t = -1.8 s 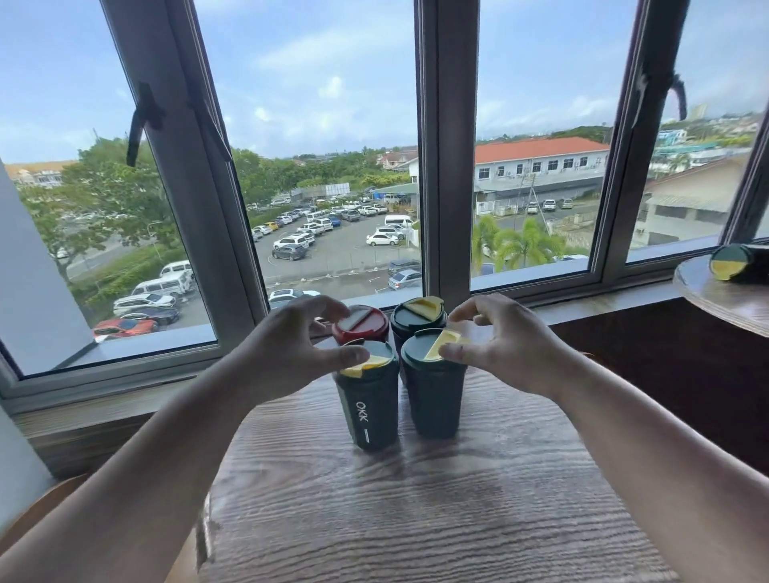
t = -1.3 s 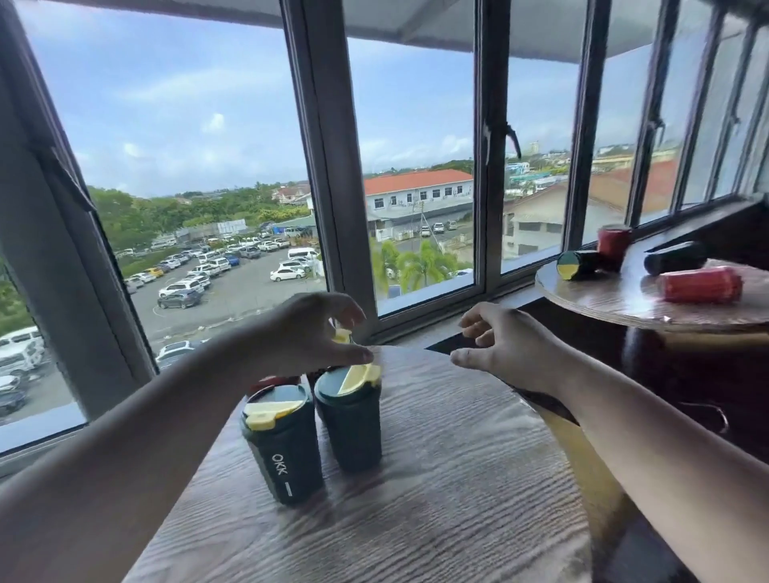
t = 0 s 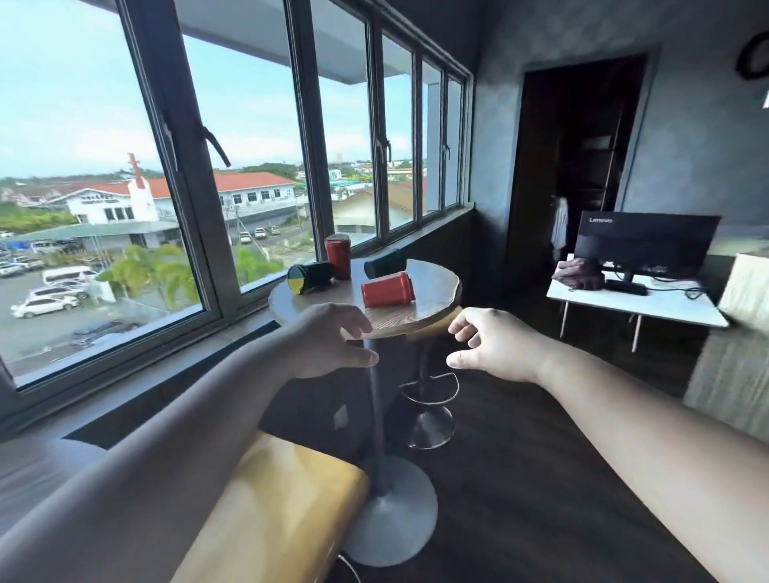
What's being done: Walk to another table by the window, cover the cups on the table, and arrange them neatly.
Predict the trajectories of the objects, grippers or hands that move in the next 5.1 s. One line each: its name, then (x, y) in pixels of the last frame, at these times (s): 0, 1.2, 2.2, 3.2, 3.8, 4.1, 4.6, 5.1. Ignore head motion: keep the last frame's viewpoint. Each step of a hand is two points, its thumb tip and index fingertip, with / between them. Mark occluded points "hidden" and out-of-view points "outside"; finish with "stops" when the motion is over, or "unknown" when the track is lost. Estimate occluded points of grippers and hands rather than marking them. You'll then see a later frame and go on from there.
red cup with white lid flap: (387, 290) (387, 290) (391, 278) (366, 273) (370, 269) (369, 269) (362, 272) (361, 272)
right hand: (446, 358)/(450, 332) (415, 265)/(411, 260) (398, 265)/(392, 263) (374, 254)/(362, 248) (382, 265)/(364, 249) (379, 263)/(365, 250) (366, 260)/(352, 252) (372, 261)/(358, 254)

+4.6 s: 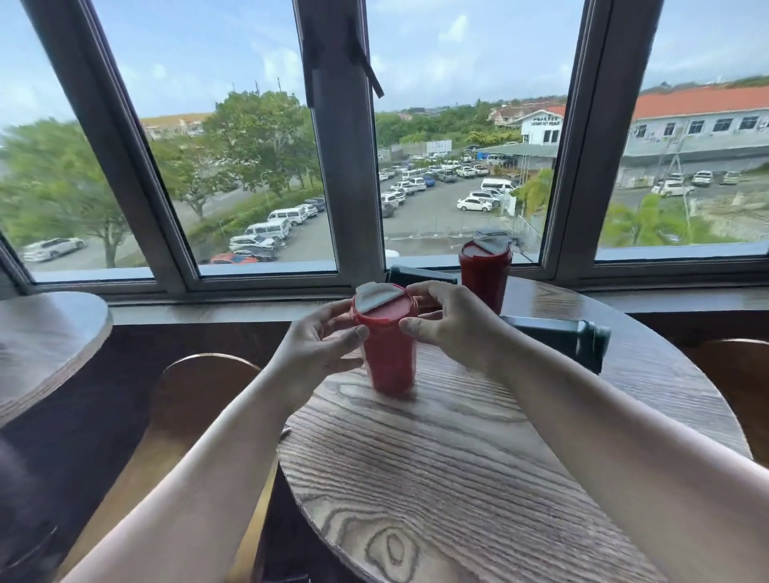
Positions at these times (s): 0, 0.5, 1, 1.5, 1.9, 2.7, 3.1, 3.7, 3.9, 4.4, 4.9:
green cup with yellow lid flap: (556, 343) (556, 343) (556, 343) (568, 348) (552, 326) (494, 330) (501, 330) stops
left hand: (373, 329)/(365, 304) (370, 334)/(353, 307) (530, 366)/(517, 312) (577, 375)/(566, 316) (554, 351)/(537, 301) (500, 333)/(480, 312) (525, 298)/(485, 244) (420, 208)/(401, 197) (389, 239)/(379, 224) (382, 296)/(385, 275) (387, 298)/(395, 281)
right hand: (398, 324)/(400, 293) (409, 333)/(408, 303) (538, 338)/(540, 304) (592, 376)/(596, 320) (577, 343)/(589, 287) (509, 315)/(511, 279) (517, 304)/(512, 273) (447, 239)/(442, 219) (412, 256)/(405, 234) (407, 276)/(401, 256) (402, 278)/(401, 264)

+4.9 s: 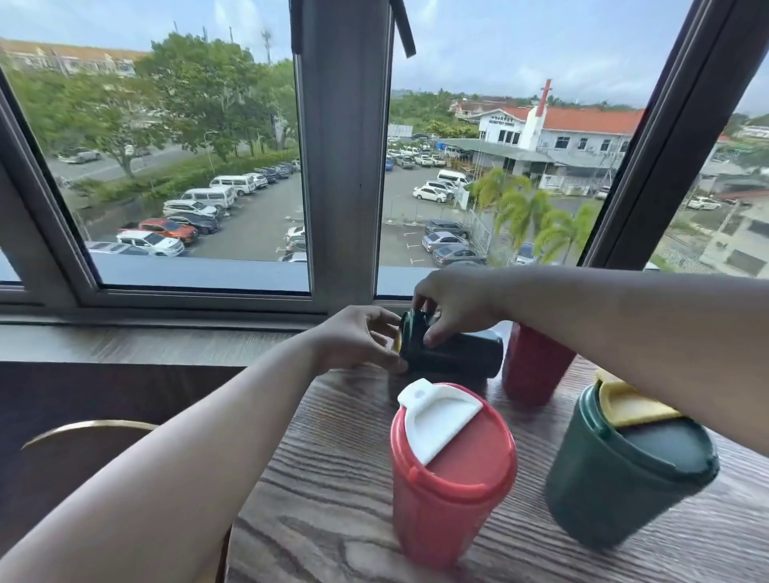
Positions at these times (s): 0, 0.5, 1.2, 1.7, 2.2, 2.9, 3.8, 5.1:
red cup with white lid flap: (448, 475) (448, 475) (448, 475) (448, 475) (466, 509) (476, 473) (477, 458) (469, 451)
green cup with yellow lid flap: (627, 466) (627, 466) (627, 466) (627, 466) (611, 476) (595, 470) (564, 447) (566, 443)
green cup with yellow lid flap: (449, 350) (431, 327) (440, 339) (478, 347) (478, 347) (478, 347) (478, 347) (446, 326)
dark red cup with grey lid flap: (537, 363) (537, 363) (537, 363) (537, 363) (537, 363) (537, 363) (537, 363) (560, 330)
left hand: (403, 371)/(404, 332) (402, 329)/(400, 278) (414, 346)/(429, 298) (462, 424)/(464, 352) outside/(510, 462) (509, 536)/(530, 399) (538, 493)/(507, 394) (440, 357)/(441, 276)
right hand: (424, 340)/(419, 312) (433, 319)/(429, 273) (462, 343)/(468, 299) (612, 402)/(582, 352) (687, 525)/(609, 401) (685, 539)/(575, 401) (627, 495)/(582, 365) (568, 352)/(546, 286)

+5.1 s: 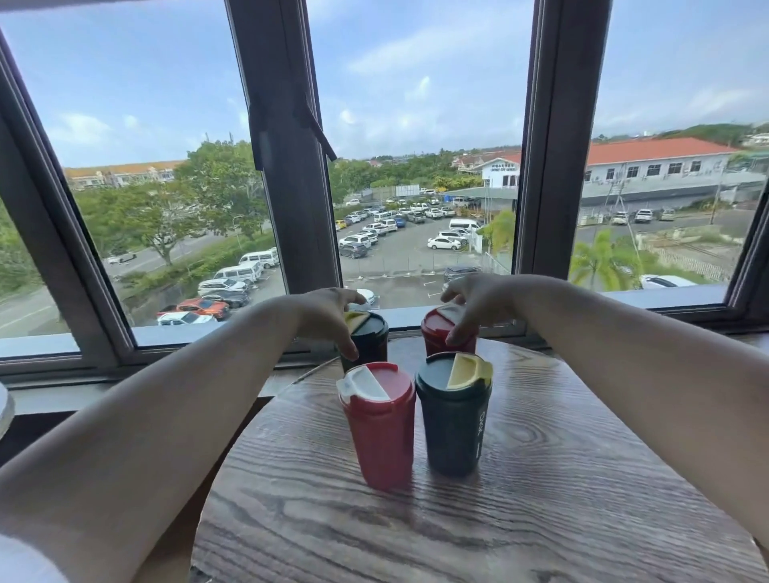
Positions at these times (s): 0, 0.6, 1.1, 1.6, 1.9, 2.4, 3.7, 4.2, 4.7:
green cup with yellow lid flap: (365, 337) (368, 340) (376, 342) (376, 343) (380, 343) (377, 344) (383, 347) (383, 347) hidden
dark red cup with grey lid flap: (447, 329) (428, 339) (427, 339) (430, 340) (435, 340) (434, 341) (437, 343) (437, 343) hidden
left hand: (356, 357)/(365, 302) (360, 361)/(377, 316) (364, 361)/(384, 324) (361, 363)/(386, 326) (363, 362)/(389, 329) (367, 357)/(388, 327) (392, 317)/(398, 297) unknown
right hand: (446, 343)/(442, 300) (432, 350)/(421, 312) (438, 348)/(420, 316) (451, 349)/(424, 319) (455, 349)/(426, 318) (440, 336)/(417, 322) (464, 316)/(464, 304) (694, 370)/(692, 357) unknown

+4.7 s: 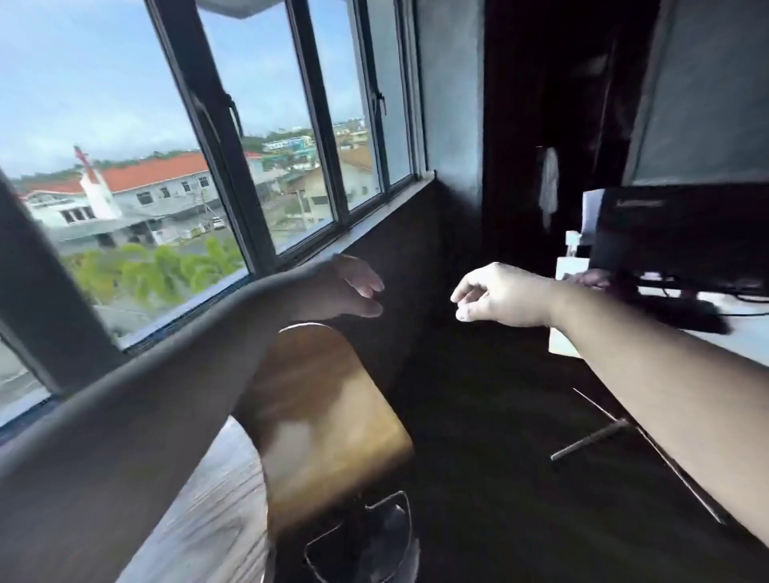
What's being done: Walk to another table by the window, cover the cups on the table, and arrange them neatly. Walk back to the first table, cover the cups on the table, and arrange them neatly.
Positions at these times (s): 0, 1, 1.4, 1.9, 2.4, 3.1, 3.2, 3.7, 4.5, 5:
left hand: (374, 313)/(379, 293) outside unknown
right hand: (452, 318)/(449, 306) outside unknown

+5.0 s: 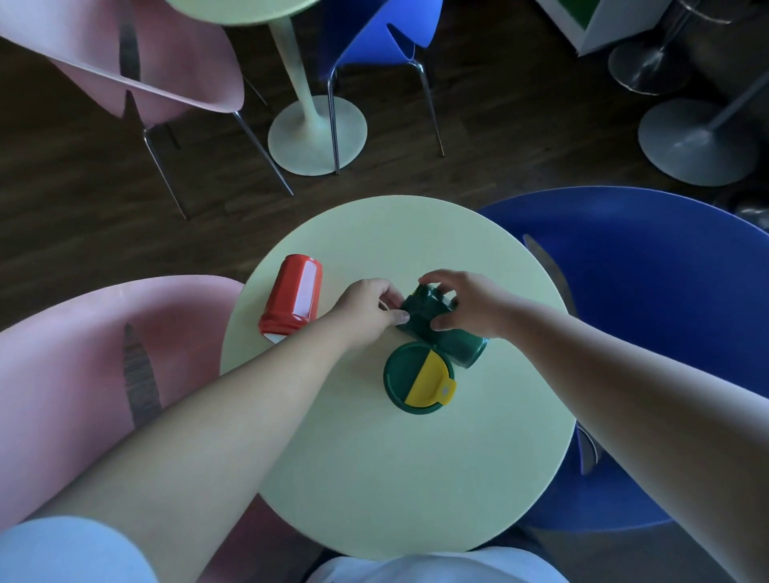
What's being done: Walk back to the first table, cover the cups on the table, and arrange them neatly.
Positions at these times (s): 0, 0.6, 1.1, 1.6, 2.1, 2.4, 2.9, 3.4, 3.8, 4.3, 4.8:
green cup with yellow lid flap: (442, 325) (441, 298) (463, 317) (461, 321) (463, 329) (459, 339) (454, 329) (455, 334) (449, 326) (445, 321) (442, 326)
green OKK cup with yellow lid flap: (419, 379) (419, 379) (419, 379) (419, 379) (419, 379) (413, 375) (417, 374) (409, 365) (403, 352) (399, 345) (396, 347)
left hand: (405, 315)/(402, 308) (427, 299)/(423, 286) (443, 325)/(450, 276) (439, 331)/(443, 284) (458, 342)/(429, 292) (456, 398)/(395, 335) (449, 415)/(410, 337) (439, 402)/(399, 328) (426, 392)/(397, 314) (421, 375)/(393, 304) (414, 383)/(394, 310)
right hand: (433, 328)/(421, 280) (449, 309)/(452, 264) (480, 337)/(490, 285) (481, 340)/(485, 295) (485, 360)/(459, 285) (491, 362)/(431, 308) (473, 365)/(442, 288) (482, 366)/(437, 295) (455, 366)/(454, 289) (459, 355)/(441, 281) (449, 363)/(446, 291)

